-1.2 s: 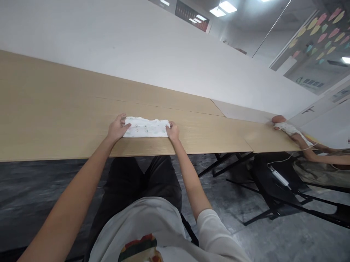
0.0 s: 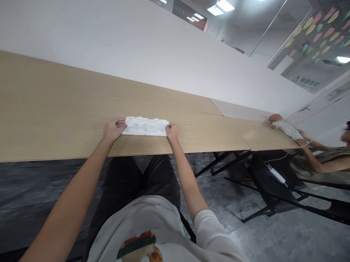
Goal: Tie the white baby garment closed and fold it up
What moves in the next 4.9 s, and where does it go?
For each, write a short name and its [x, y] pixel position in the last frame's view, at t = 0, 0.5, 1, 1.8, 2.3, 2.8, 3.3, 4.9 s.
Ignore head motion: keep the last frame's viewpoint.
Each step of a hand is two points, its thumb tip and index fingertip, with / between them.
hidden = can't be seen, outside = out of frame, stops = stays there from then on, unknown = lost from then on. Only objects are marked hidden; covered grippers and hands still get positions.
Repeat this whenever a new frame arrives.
white patterned baby shirt: [145, 127] [146, 127] [146, 127] [145, 127] [145, 127] [145, 127] [146, 126] [142, 139]
left hand: [126, 125]/[125, 121] [129, 126]/[126, 121] [128, 125]/[124, 118] [135, 130]/[131, 122] [129, 125]/[128, 122] [129, 126]/[128, 122] [132, 122]/[131, 120] [104, 121]/[97, 121]
right hand: [169, 126]/[167, 126] [168, 126]/[167, 126] [169, 127]/[167, 126] [161, 129]/[162, 125] [162, 129]/[163, 125] [163, 128]/[163, 126] [163, 124]/[164, 122] [183, 128]/[183, 128]

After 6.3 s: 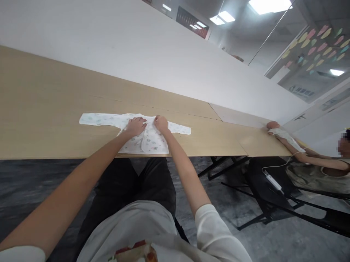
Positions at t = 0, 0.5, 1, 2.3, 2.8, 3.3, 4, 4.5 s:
right hand: [157, 120]/[155, 120] [148, 121]/[147, 121] [149, 122]/[147, 122] [150, 122]/[148, 122] [152, 123]/[149, 121] [152, 123]/[148, 121] [153, 122]/[152, 119] [149, 127]/[147, 125]

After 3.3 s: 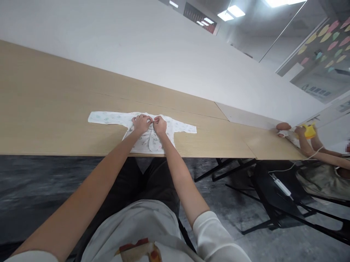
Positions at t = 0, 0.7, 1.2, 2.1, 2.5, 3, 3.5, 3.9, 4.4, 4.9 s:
left hand: [152, 120]/[152, 122] [151, 124]/[151, 125] [151, 125]/[151, 126] [151, 124]/[152, 125] [152, 124]/[153, 124] [150, 135]/[150, 137] [149, 135]/[150, 137] [151, 134]/[151, 136] [152, 134]/[152, 135] [150, 126]/[151, 128]
right hand: [157, 122]/[154, 119] [158, 121]/[158, 118] [155, 126]/[153, 124] [156, 127]/[154, 124] [154, 125]/[154, 123] [156, 136]/[152, 135] [155, 137]/[153, 135] [156, 136]/[152, 131] [155, 133]/[153, 129] [160, 133]/[158, 127]

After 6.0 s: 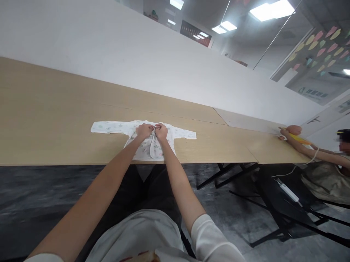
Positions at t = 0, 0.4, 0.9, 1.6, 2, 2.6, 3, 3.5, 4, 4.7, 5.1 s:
left hand: [153, 128]/[153, 128] [152, 128]/[153, 127] [152, 126]/[153, 127] [152, 127]/[153, 127] [151, 127]/[151, 125] [148, 133]/[150, 135] [150, 134]/[153, 134] [153, 134]/[154, 134] [152, 133]/[153, 132] [151, 133]/[153, 131] [151, 133]/[152, 134]
right hand: [158, 129]/[155, 126] [158, 128]/[154, 126] [157, 128]/[154, 124] [157, 128]/[154, 125] [158, 128]/[155, 125] [153, 130]/[153, 130] [153, 134]/[153, 134] [158, 135]/[155, 131] stops

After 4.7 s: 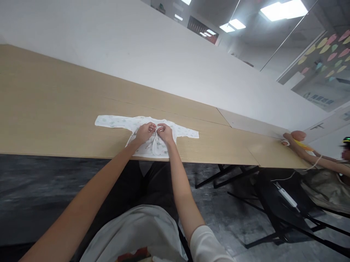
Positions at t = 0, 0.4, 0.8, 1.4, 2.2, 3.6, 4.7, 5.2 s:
left hand: [154, 130]/[156, 128] [153, 130]/[155, 131] [153, 130]/[154, 132] [153, 130]/[154, 129] [151, 130]/[153, 129] [155, 138]/[155, 138] [153, 139]/[154, 136] [151, 138]/[155, 138]
right hand: [158, 131]/[157, 126] [157, 131]/[158, 126] [156, 131]/[159, 127] [159, 131]/[158, 127] [158, 131]/[154, 132] [159, 140]/[155, 136] stops

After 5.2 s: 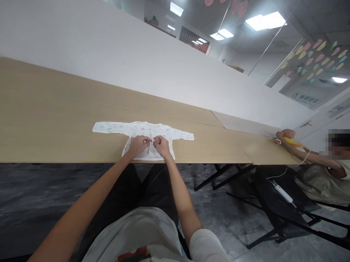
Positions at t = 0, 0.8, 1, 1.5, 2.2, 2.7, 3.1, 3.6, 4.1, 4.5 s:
white patterned baby shirt: [149, 140] [149, 141] [149, 140] [149, 141] [153, 101] [150, 131] [150, 138] stops
left hand: [148, 142]/[151, 142] [148, 143]/[151, 142] [148, 143]/[150, 142] [132, 125]/[131, 123] [124, 96]/[125, 93] [113, 134]/[117, 133] [102, 141]/[113, 135] [92, 131]/[93, 128] unknown
right hand: [156, 143]/[153, 139] [153, 142]/[151, 145] [154, 142]/[151, 144] [170, 130]/[169, 129] [186, 101]/[183, 100] [179, 126]/[179, 127] [182, 146]/[179, 142] [196, 142]/[193, 140] [201, 141]/[198, 139] [197, 136]/[197, 134]

